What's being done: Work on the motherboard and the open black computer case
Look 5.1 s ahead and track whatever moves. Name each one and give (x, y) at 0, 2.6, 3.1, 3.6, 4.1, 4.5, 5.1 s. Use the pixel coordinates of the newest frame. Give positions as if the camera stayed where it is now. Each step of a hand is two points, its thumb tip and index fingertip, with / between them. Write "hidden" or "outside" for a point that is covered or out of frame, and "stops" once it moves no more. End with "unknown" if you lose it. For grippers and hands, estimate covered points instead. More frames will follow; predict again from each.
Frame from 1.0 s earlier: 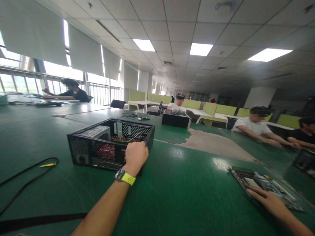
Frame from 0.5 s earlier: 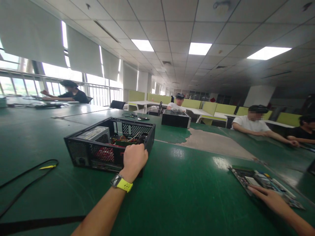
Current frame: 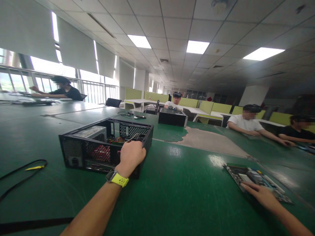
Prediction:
open black computer case: (107, 145) (185, 204) stops
left hand: (143, 148)/(139, 151) (176, 201)/(176, 194) (176, 201)/(175, 196) (172, 202)/(175, 194) stops

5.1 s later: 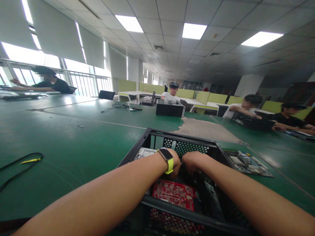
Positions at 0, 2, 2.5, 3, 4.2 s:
left hand: (169, 181)/(170, 176) (174, 177)/(172, 170) (176, 177)/(173, 170) (174, 177)/(176, 173) (174, 179)/(173, 174)

